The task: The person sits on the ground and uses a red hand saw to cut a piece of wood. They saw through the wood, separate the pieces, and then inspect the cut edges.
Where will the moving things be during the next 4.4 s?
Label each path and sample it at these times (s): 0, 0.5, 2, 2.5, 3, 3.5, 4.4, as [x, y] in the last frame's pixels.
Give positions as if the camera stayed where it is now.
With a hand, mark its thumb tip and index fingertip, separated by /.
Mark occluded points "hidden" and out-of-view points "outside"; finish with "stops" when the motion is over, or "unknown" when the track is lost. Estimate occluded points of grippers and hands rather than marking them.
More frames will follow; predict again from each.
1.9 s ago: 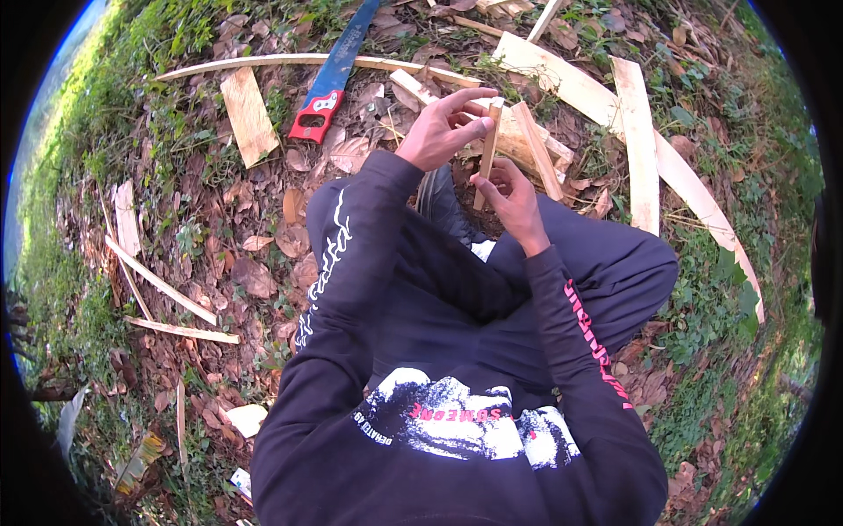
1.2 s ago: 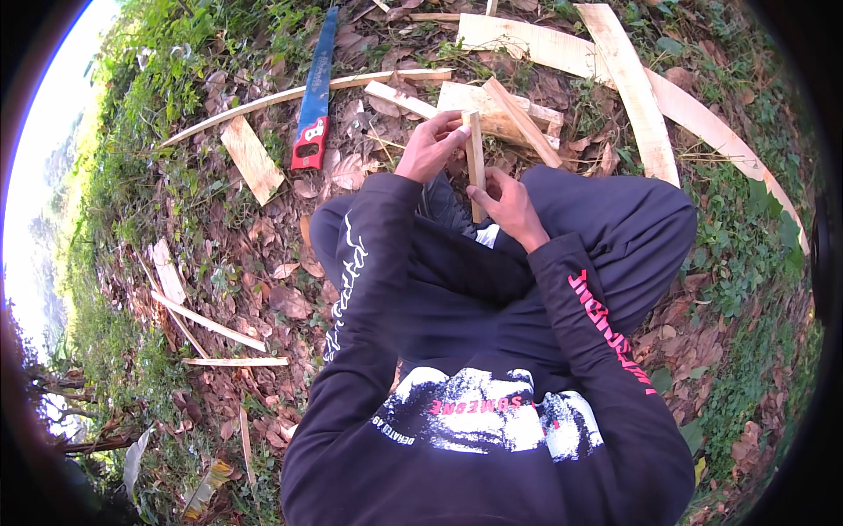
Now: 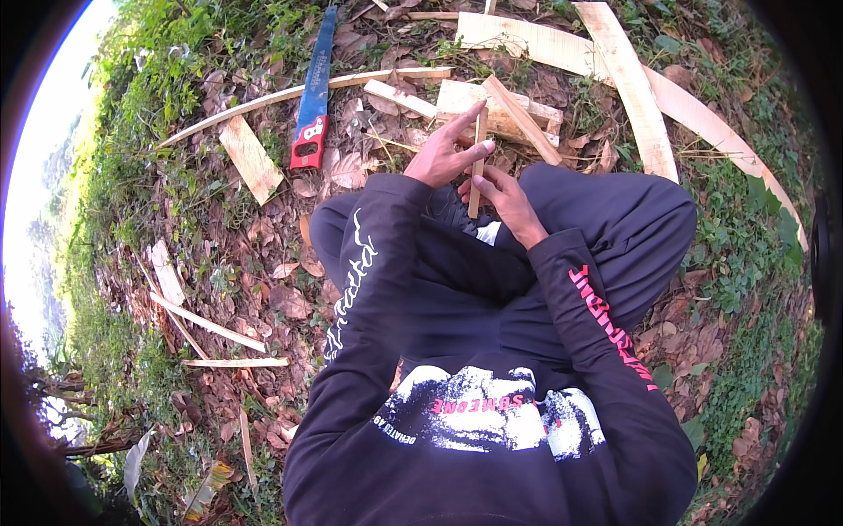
left hand: [492, 147]/[482, 102] [494, 152]/[485, 105] [495, 151]/[491, 106] [498, 150]/[492, 105] [484, 135]/[475, 101] [475, 127]/[466, 105] [474, 127]/[470, 121]
right hand: [476, 176]/[466, 175] [479, 173]/[468, 171] [486, 167]/[472, 161] [486, 167]/[473, 163] [483, 169]/[471, 164] [475, 177]/[478, 170] [480, 180]/[493, 167]

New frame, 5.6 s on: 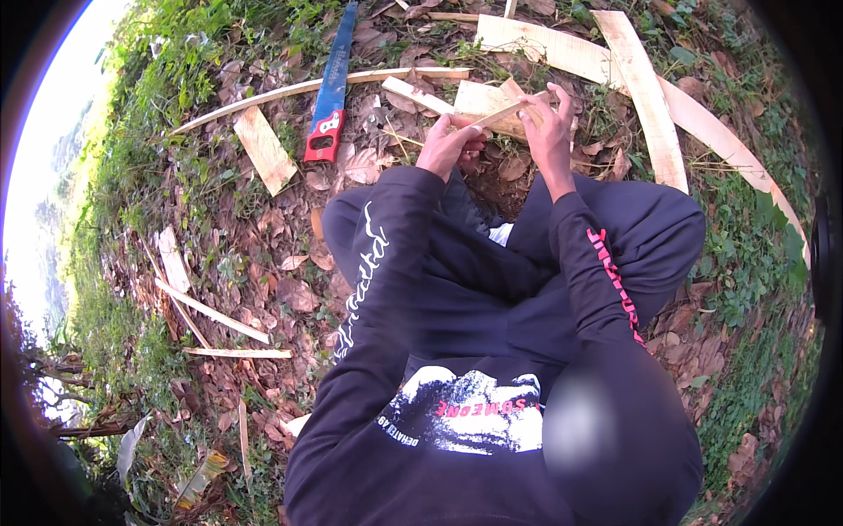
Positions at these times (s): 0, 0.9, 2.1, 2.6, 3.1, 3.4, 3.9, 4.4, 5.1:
hand saw with red handle and blue blade: [332, 84] [332, 84] [323, 83] [326, 67] [431, 58] [436, 67] [428, 74] stops
short wooden slat: [501, 116] [446, 92] [441, 84] [449, 79] [451, 82] [447, 87] [442, 91] [438, 86] [445, 88]
left hand: [477, 127]/[472, 129] [437, 119]/[429, 111] [328, 149]/[318, 133] [313, 101]/[325, 115] [412, 96]/[417, 113] [419, 102]/[420, 119] [412, 106]/[415, 124] [411, 111]/[415, 128] [418, 107]/[423, 124]
right hand: [526, 115]/[528, 100] [461, 95]/[463, 75] [447, 87]/[454, 75] [454, 82]/[461, 73] [458, 83]/[462, 74] [456, 85]/[458, 79] [443, 89]/[450, 86] [443, 94]/[443, 76] [450, 88]/[447, 73]

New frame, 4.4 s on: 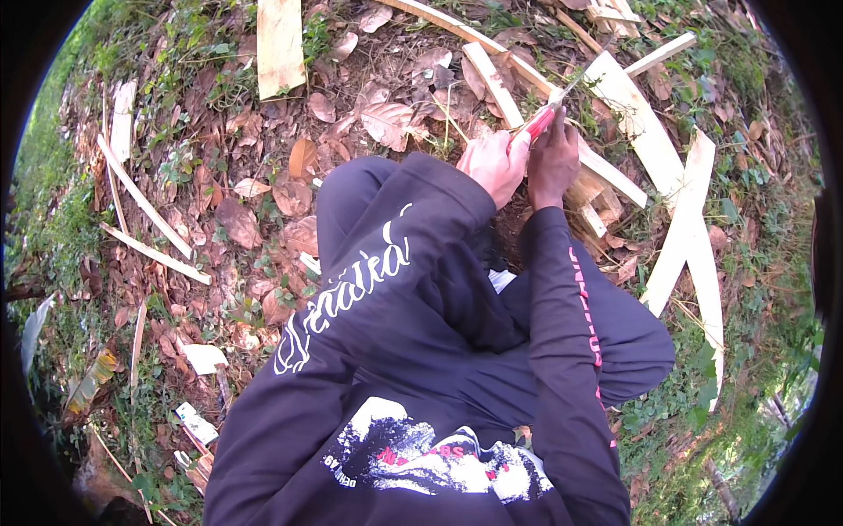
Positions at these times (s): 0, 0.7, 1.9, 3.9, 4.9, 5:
hand saw with red handle and blue blade: [560, 99] [566, 101] [566, 109] [571, 116] stops
left hand: [525, 137]/[508, 154] [531, 135]/[516, 151] [528, 143]/[512, 161] [529, 148]/[515, 165] stops
right hand: [549, 125]/[563, 106] [562, 125]/[568, 106] stops

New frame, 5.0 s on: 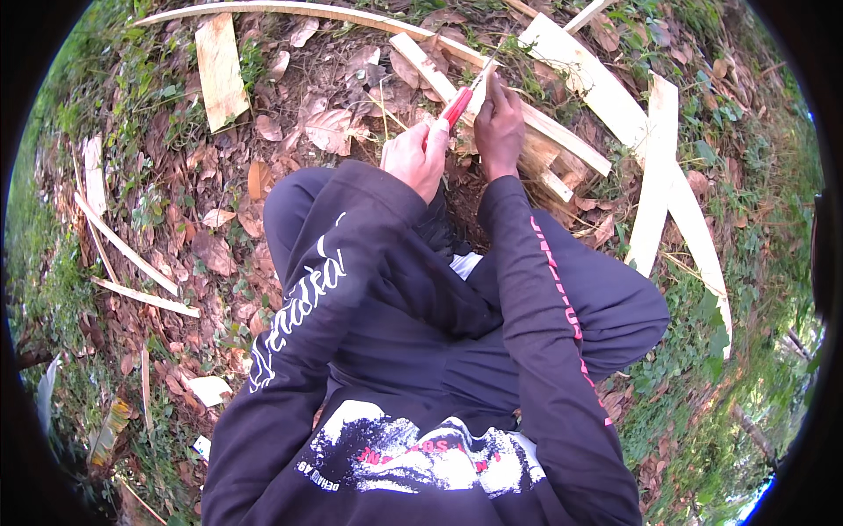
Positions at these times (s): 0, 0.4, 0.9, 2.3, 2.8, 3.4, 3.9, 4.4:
hand saw with red handle and blue blade: [479, 79] [476, 87] [456, 62] [385, 57] [395, 61] [396, 63] [395, 62] hidden
short wooden slat: [479, 92] [483, 95] [486, 91] [749, 389] [739, 381] [738, 380] [735, 371] [734, 371]
left hand: [443, 124]/[435, 146] [442, 136]/[432, 158] [422, 111]/[418, 138] [419, 169]/[400, 169] [426, 168]/[408, 166] stops
right hand: [491, 98]/[492, 75] [496, 97]/[499, 76] [487, 100]/[502, 73] [764, 384]/[771, 357] [758, 374]/[763, 348] [760, 373]/[762, 343] [759, 362]/[757, 336] [762, 355]/[755, 344]

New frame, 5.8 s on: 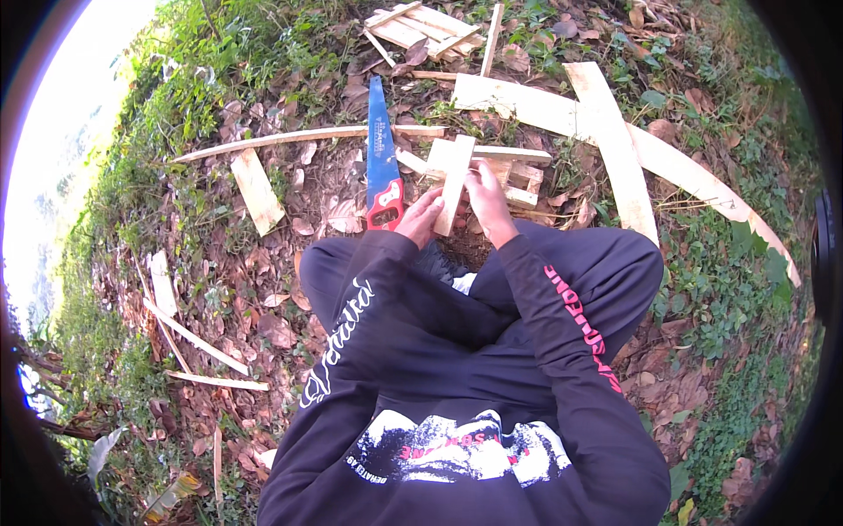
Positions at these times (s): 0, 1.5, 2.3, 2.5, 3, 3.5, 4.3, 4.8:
short wooden slat: [454, 184] [419, 204] [434, 195] [441, 180] [443, 181] [444, 182] [423, 227] [421, 231]
longer wooden slat: [498, 153] [433, 203] [449, 193] [458, 179] [460, 180] [460, 181] [442, 227] [436, 230]
left hand: [441, 202]/[444, 191] [423, 212]/[420, 199] [431, 218]/[429, 205] [437, 230]/[437, 219] [441, 227]/[437, 216] [436, 223]/[436, 214] [412, 207]/[396, 186] [410, 208]/[400, 187]
right hand: [469, 169]/[460, 165] [418, 196]/[420, 196] [439, 180]/[437, 178] [451, 172]/[451, 170] [452, 175]/[452, 172] [450, 179]/[450, 178] [424, 215]/[423, 215] [422, 224]/[423, 219]

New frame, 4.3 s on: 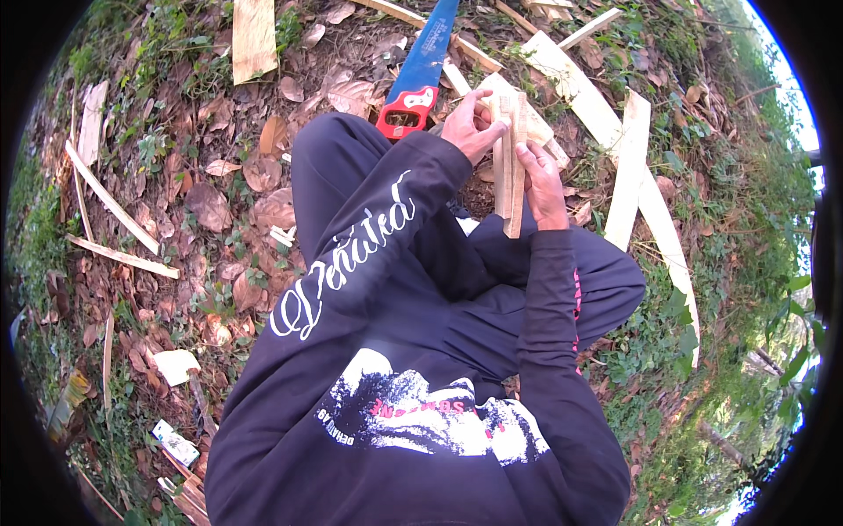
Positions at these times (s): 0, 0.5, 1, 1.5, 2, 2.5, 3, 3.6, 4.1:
short wooden slat: [503, 154] [499, 157] [498, 158] [500, 159] [504, 159] [568, 141] [565, 143] [569, 144] [574, 121]
longer wooden slat: [518, 163] [510, 163] [510, 164] [510, 167] [514, 168] [567, 153] [564, 153] [568, 155] [571, 130]
left hand: [505, 126]/[488, 92] [508, 127]/[498, 96] [510, 129]/[501, 97] [510, 132]/[503, 101] [511, 124]/[498, 102] [543, 184]/[531, 157] [541, 171]/[539, 147] [539, 167]/[539, 150] [546, 132]/[550, 118]
right hand: [520, 144]/[508, 140] [510, 151]/[503, 144] [510, 151]/[502, 147] [511, 152]/[502, 151] [513, 147]/[502, 148] [589, 142]/[578, 139] [589, 145]/[575, 137] [592, 151]/[577, 141] [609, 145]/[627, 136]

